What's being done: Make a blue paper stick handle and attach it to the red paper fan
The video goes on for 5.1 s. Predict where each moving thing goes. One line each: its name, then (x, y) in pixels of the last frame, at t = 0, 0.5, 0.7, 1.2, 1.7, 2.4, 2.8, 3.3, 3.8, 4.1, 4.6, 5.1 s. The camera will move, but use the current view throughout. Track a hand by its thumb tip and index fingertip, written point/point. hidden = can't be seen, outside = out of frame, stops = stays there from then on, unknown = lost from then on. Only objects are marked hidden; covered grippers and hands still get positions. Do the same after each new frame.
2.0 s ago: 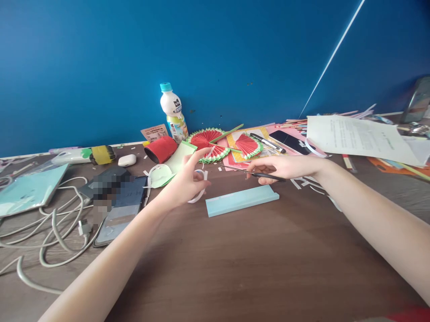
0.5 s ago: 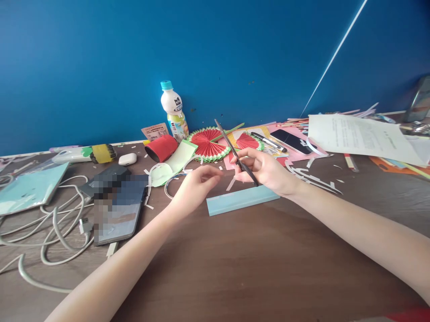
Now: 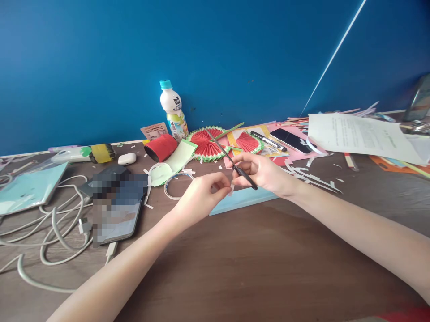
black-handled scissors: (232, 164) (233, 168) (230, 179) (229, 180) (227, 179) (226, 179) (227, 179) (226, 178) (225, 179) (225, 179) (226, 180) (234, 180)
narrow white tape strip: (232, 188) (211, 164) (210, 162) (212, 165) (211, 165) (211, 164) (211, 165) (211, 165) (211, 166) (210, 167) (210, 168) (207, 170)
left hand: (228, 190)/(229, 197) (213, 166)/(212, 172) (211, 164)/(209, 170) (213, 166)/(211, 171) (211, 166)/(209, 171) (212, 165)/(209, 172) (210, 165)/(208, 173) (211, 165)/(208, 173) (209, 166)/(208, 173) (206, 165)/(209, 172) (204, 167)/(208, 172) (201, 166)/(202, 174)
right hand: (233, 184)/(229, 168) (231, 179)/(233, 175) (228, 193)/(228, 188) (226, 197)/(227, 189) (226, 197)/(228, 189) (226, 198)/(229, 189) (227, 198)/(230, 189) (227, 198)/(230, 189) (228, 198)/(230, 190) (228, 195)/(231, 190) (228, 196)/(232, 191) (228, 190)/(230, 184)

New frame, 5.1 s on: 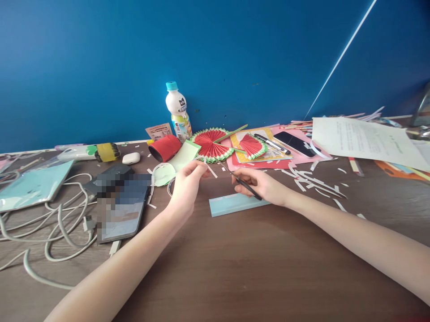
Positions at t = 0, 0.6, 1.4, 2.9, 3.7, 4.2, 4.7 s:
black-handled scissors: (240, 182) (231, 184) (228, 191) (273, 148) (278, 160) stops
folded light blue paper: (244, 201) (244, 201) (244, 201) (244, 201) (244, 201) (228, 209) (229, 209)
narrow white tape strip: (212, 171) (218, 179) hidden (222, 191) (227, 192) (232, 194) (230, 197)
narrow white tape strip: hidden (215, 162) (217, 163) (224, 170) (226, 172) (227, 176) (227, 177)
left hand: (206, 167)/(207, 174) (212, 177)/(215, 167) (214, 174)/(215, 167) (217, 187)/(224, 173) (219, 187)/(223, 175) (219, 203)/(227, 180) (215, 203)/(227, 181)
right hand: (233, 191)/(235, 186) (243, 188)/(230, 181) (242, 195)/(228, 190) (267, 158)/(265, 156) (232, 191)/(239, 192) (242, 192)/(243, 194) (241, 197)/(243, 199)

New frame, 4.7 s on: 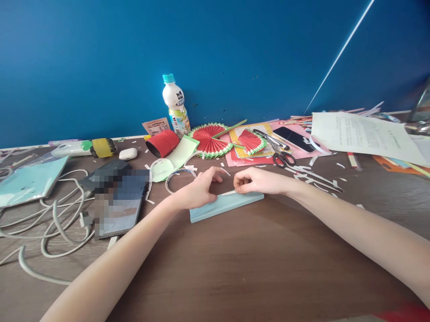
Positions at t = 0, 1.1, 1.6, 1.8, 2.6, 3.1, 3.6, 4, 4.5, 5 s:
right hand: (239, 192)/(241, 193) (238, 192)/(239, 194) (238, 192)/(238, 195) (238, 192)/(238, 194) (237, 190)/(237, 192) (236, 191)/(237, 192) (236, 191)/(237, 191) (237, 190)/(240, 186) (226, 192)/(239, 186) (240, 175)/(235, 174)

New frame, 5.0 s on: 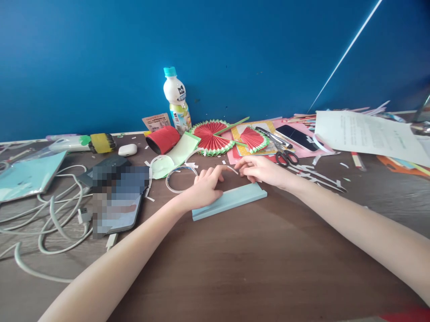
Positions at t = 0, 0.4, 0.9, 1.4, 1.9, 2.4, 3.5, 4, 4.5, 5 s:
narrow white tape strip: (232, 169) (235, 170) (249, 180) (243, 190) (237, 192) (238, 192) (240, 191) (240, 191) (239, 191) hidden
left hand: (217, 193)/(232, 173) (218, 192)/(232, 173) (214, 192)/(224, 188) (224, 188)/(232, 190) (230, 187)/(232, 189) (232, 188)/(233, 190) (233, 190)/(234, 191) stops
right hand: (242, 173)/(237, 172) (242, 173)/(246, 175) (255, 179)/(262, 181) (248, 188)/(258, 189) (243, 189)/(253, 191) stops

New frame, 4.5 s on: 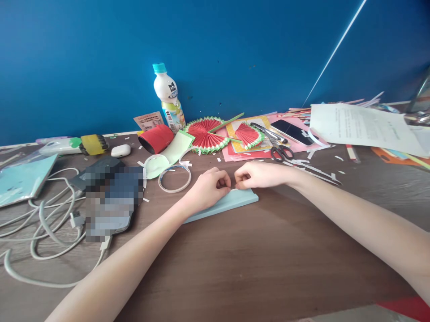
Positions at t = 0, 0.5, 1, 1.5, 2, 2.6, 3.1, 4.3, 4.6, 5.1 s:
left hand: (227, 190)/(229, 189) (226, 190)/(230, 190) (228, 190)/(232, 189) (229, 190)/(231, 194) (228, 190)/(231, 195) (226, 190)/(231, 194) (226, 186)/(230, 190) (230, 197)/(229, 200) (231, 192)/(229, 197) (222, 177)/(224, 181)
right hand: (239, 189)/(247, 188) (239, 188)/(246, 188) (239, 188)/(246, 188) (236, 189)/(249, 186) (239, 188)/(255, 183) (239, 185)/(252, 181) (242, 191)/(245, 188) (236, 193)/(239, 193) (237, 189)/(238, 192) (230, 172)/(228, 178)

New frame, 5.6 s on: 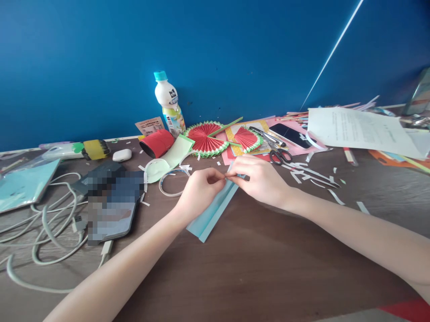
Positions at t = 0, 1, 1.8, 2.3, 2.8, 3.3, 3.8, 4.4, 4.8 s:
folded light blue paper: (216, 204) (217, 200) (220, 195) (229, 180) (227, 183) (225, 187) (225, 188) (227, 184) (227, 180)
right hand: (229, 175)/(230, 182) (238, 165)/(235, 171) (246, 160)/(236, 155) (250, 161)/(239, 156) (236, 167)/(233, 172) (231, 174)/(233, 179) (232, 174)/(233, 180) (238, 172)/(236, 178) (266, 144)/(265, 149)

